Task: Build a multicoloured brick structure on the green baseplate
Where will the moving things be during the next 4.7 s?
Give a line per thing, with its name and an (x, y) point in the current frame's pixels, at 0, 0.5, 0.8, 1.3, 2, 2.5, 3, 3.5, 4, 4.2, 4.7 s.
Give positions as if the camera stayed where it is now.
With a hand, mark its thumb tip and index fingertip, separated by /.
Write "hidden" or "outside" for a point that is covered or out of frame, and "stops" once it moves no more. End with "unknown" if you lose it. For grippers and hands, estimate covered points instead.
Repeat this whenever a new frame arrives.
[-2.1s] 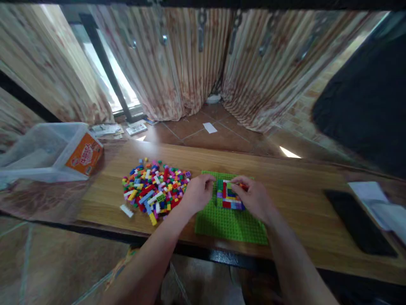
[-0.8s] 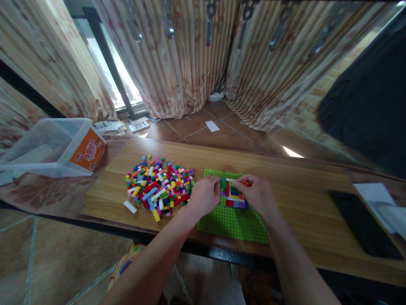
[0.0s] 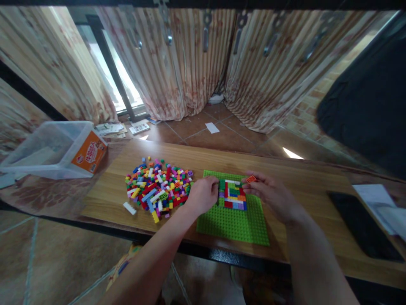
orange brick: (251, 179) (236, 191) (230, 191) stops
small yellow brick: hidden hidden hidden hidden hidden hidden (219, 182) (226, 183) (245, 179) (249, 180) (244, 183)
left hand: (215, 186)/(219, 189) (215, 186)/(220, 188) (215, 187)/(220, 188) (215, 187)/(220, 188) (216, 187)/(219, 187) (214, 186)/(219, 185) (220, 185)/(223, 180) (229, 187)/(228, 179) (223, 182)/(225, 178) (217, 182)/(221, 179) (217, 185)/(222, 181)
right hand: (248, 181)/(244, 174) (232, 195)/(231, 189) (228, 193)/(229, 192) (232, 190)/(229, 189) (230, 190)/(232, 192) (229, 189)/(232, 193) (235, 180)/(232, 180) (226, 186)/(221, 185) (246, 180)/(243, 178) (251, 181)/(247, 181) (245, 184)/(242, 185)

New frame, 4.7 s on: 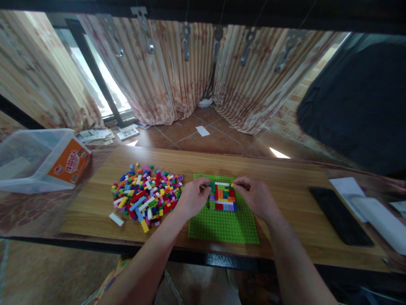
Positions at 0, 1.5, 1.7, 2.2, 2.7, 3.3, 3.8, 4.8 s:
lime green brick: (153, 203) (153, 203) (153, 203) (153, 203) (153, 203) hidden hidden (201, 193)
left hand: (208, 188)/(213, 184) (208, 190)/(211, 184) (208, 190)/(211, 185) (208, 190)/(212, 185) (208, 190)/(211, 184) (187, 183)/(192, 181) (153, 212)/(151, 207) (202, 194)/(205, 193)

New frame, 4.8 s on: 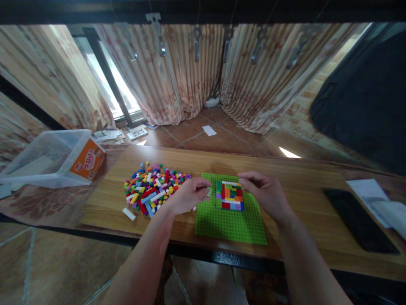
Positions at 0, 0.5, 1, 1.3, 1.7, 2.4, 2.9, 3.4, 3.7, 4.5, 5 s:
lime green brick: (209, 191) (218, 195) stops
small purple brick: (188, 175) (188, 175) (188, 175) (188, 175) (188, 175) (188, 175) (188, 175) hidden hidden (233, 180) (237, 186)
left hand: (209, 192)/(213, 191) (217, 196)/(218, 196) (220, 194)/(218, 192) (219, 194)/(218, 191) (220, 194)/(216, 190) (194, 176)/(195, 177) (185, 174)/(187, 175) (187, 176)/(188, 177) (210, 177)/(213, 177) (225, 182)/(225, 180) (217, 184)/(219, 183)
right hand: (239, 180)/(237, 179) (239, 179)/(235, 179) (238, 180)/(234, 183) (232, 183)/(228, 186) (229, 185)/(225, 188) (237, 180)/(235, 181) (235, 180)/(234, 180) (243, 177)/(240, 179) (237, 181)/(234, 179) (236, 182)/(232, 182) (237, 188)/(235, 188)

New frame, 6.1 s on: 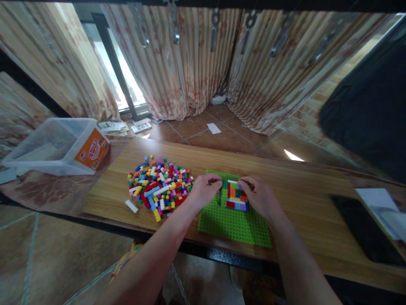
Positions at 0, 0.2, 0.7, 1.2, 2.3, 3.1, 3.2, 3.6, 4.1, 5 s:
small orange brick: hidden hidden hidden hidden hidden (227, 185) (229, 187) (233, 184) (251, 184) (253, 183)
left hand: (221, 183)/(225, 182) (221, 184)/(224, 182) (221, 185)/(224, 183) (221, 184)/(224, 182) (176, 190)/(178, 189) (230, 185)/(227, 190) (234, 185)/(229, 192) (236, 184)/(232, 191) (225, 180)/(223, 185) (225, 182)/(224, 187)
right hand: (240, 182)/(237, 183) (239, 181)/(235, 186) (238, 182)/(234, 186) (247, 176)/(237, 182) (246, 178)/(240, 182) (233, 189)/(229, 181) (232, 190)/(228, 183) (232, 188)/(228, 186) (251, 186)/(249, 187) (252, 181)/(249, 183)

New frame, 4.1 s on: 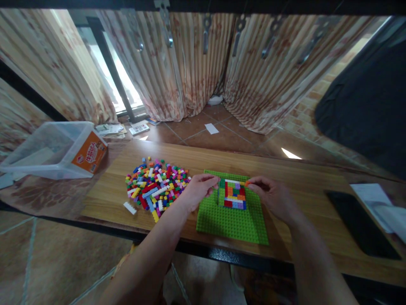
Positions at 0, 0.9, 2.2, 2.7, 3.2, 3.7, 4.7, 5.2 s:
small orange brick: (248, 183) (250, 182) (241, 186) stops
long white brick: (159, 191) (159, 191) (159, 191) (159, 191) hidden hidden (230, 183) (244, 188)
left hand: (222, 179)/(220, 185) (222, 181)/(221, 187) (222, 184)/(223, 186) (218, 183)/(221, 186) (177, 184)/(178, 184) (160, 193)/(162, 192) (230, 186)/(228, 183) (218, 186)/(222, 184)
right hand: (248, 185)/(246, 185) (249, 180)/(246, 182) (241, 182)/(237, 185) (238, 184)/(237, 185) (238, 184)/(238, 186) (244, 179)/(241, 184) (231, 189)/(225, 187) (248, 190)/(247, 192)

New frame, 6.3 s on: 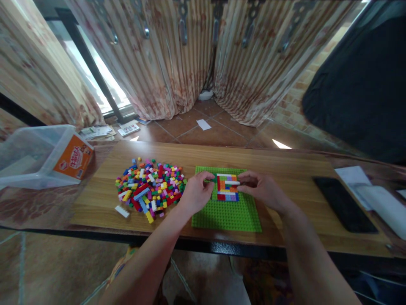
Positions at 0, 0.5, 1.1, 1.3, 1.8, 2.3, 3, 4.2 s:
long white brick: (232, 183) (230, 184) (230, 186) (229, 189) (225, 190) stops
left hand: (210, 184)/(215, 180) (210, 184)/(215, 180) (211, 184)/(215, 180) (211, 185)/(215, 180) (215, 185)/(215, 180) (220, 187)/(215, 180) (218, 187)/(215, 180) (141, 150)/(142, 151)
right hand: (237, 189)/(237, 181) (235, 186)/(234, 182) (231, 190)/(231, 189) (233, 192)/(232, 195) (231, 192)/(230, 196) (231, 190)/(229, 196) (229, 191)/(229, 193) (177, 211)/(173, 211)

